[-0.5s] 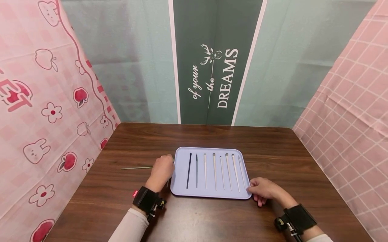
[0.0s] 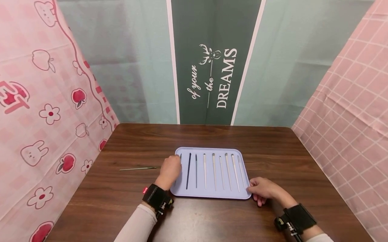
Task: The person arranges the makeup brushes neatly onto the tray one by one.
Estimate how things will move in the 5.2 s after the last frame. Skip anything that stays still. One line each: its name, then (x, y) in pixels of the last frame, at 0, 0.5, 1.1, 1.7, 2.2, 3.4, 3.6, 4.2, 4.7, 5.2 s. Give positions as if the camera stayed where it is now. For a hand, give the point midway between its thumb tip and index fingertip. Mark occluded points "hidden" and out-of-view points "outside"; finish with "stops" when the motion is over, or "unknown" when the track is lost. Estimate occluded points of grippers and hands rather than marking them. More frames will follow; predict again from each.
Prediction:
left hand: (182, 165) (184, 164) (184, 164) (185, 165) (186, 165) (186, 165) (186, 165) (182, 165) (162, 167) (149, 170)

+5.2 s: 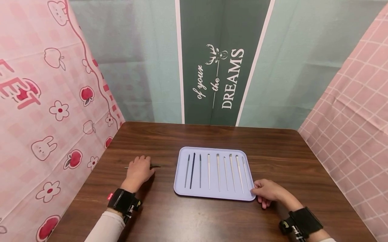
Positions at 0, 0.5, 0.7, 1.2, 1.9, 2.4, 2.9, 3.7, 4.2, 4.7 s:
thin olive-green makeup brush: (144, 167) (144, 167) (147, 166) (147, 167) (148, 168) (154, 165) (164, 166) (175, 165) (182, 166) (184, 167)
left hand: (154, 169) (150, 170) (149, 170) (150, 170) (149, 170) (153, 167) (166, 167) (178, 164) (183, 164) (186, 162)

